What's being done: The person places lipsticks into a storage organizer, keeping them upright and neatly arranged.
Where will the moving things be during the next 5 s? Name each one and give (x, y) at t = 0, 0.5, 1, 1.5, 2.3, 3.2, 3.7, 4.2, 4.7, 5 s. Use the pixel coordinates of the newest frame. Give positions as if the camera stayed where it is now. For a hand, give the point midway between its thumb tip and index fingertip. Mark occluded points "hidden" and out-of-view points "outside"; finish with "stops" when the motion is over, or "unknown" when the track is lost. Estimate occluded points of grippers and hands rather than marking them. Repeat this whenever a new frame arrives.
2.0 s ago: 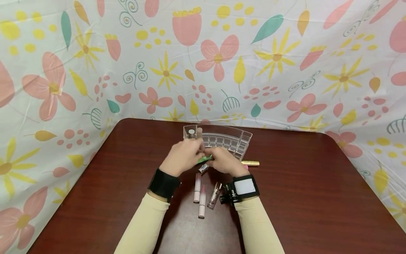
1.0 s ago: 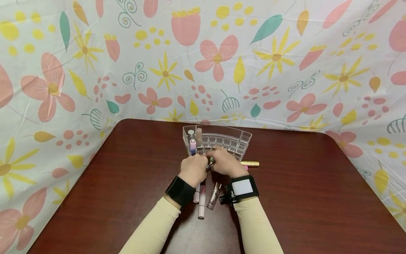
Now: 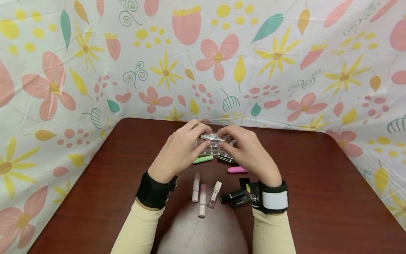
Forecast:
gold lipstick with clear patterned cap: (213, 138) (222, 136) (225, 136) (229, 137) (230, 135) (228, 134) (228, 133) (231, 138) (228, 140) (226, 137)
left hand: (217, 140) (226, 137) (229, 139) (230, 139) (228, 139) (225, 134) (226, 135) (238, 141) (234, 136) (235, 133)
right hand: (224, 142) (236, 140) (239, 138) (244, 135) (244, 136) (247, 135) (246, 133) (249, 124) (238, 129) (230, 136)

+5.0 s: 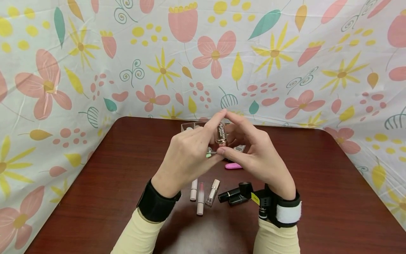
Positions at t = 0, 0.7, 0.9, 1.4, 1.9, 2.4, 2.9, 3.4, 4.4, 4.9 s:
gold lipstick with clear patterned cap: (222, 135) (220, 130) (219, 128) (218, 127) (213, 129) (202, 134) (198, 140) stops
left hand: (231, 131) (223, 127) (219, 124) (217, 124) (219, 125) (210, 128) (205, 135) (206, 136) stops
right hand: (227, 134) (226, 132) (226, 131) (224, 129) (214, 130) (232, 143) (229, 153) (228, 153) unknown

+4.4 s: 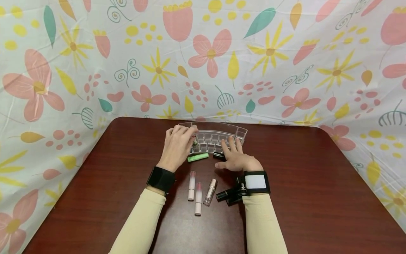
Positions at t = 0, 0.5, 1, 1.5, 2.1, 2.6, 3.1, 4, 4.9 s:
left hand: (202, 135) (203, 138) (203, 138) (203, 138) (204, 137) (216, 162) (224, 193) (221, 192) (221, 177)

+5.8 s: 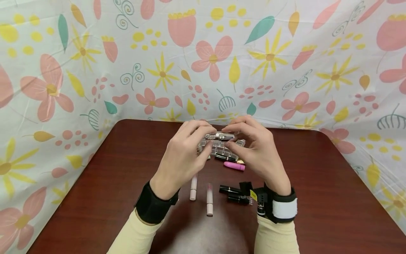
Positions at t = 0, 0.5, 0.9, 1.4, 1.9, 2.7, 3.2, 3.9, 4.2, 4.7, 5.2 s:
rose-gold lipstick with clear cap: (219, 136) (223, 136) (220, 135) (217, 135) (219, 132) (218, 138) (217, 139) (213, 134) (212, 129) (210, 132) (207, 133)
left hand: (219, 136) (221, 135) (219, 132) (219, 131) (226, 132) (226, 134) (225, 134) (214, 130) (211, 130) (210, 133) (195, 137)
right hand: (231, 139) (235, 140) (231, 140) (226, 141) (224, 130) (227, 125) (227, 126) (221, 123) (218, 123) (214, 124) (212, 125)

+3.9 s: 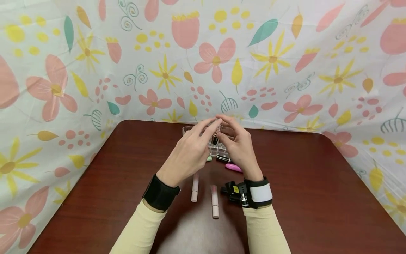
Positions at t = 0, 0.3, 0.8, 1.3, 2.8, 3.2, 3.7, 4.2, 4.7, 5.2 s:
rose-gold lipstick with clear cap: (216, 135) (214, 131) (212, 133) (209, 134) (204, 137) stops
left hand: (217, 132) (213, 131) (212, 134) (197, 138) (198, 141) (198, 140) (202, 138) (210, 173) (205, 190) (204, 184)
right hand: (223, 125) (221, 125) (216, 125) (214, 126) (217, 129) (231, 123) (227, 135) (213, 164) (202, 176) (208, 178)

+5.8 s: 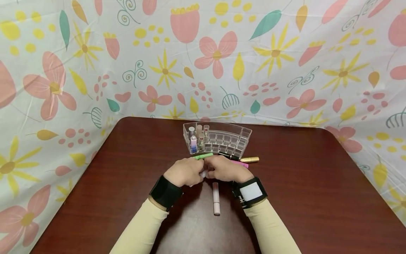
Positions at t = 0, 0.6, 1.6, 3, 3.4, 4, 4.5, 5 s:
pale pink gradient lip gloss tube: (202, 174) (206, 160) (215, 146) (219, 140) (218, 135) (218, 135) (217, 131) (218, 128)
left hand: (206, 176) (215, 158) (223, 145) (224, 139) (219, 135) (218, 135) (218, 135) (208, 137)
right hand: (211, 172) (217, 154) (227, 132) (230, 128) (234, 128) (234, 125) (230, 122) (228, 118)

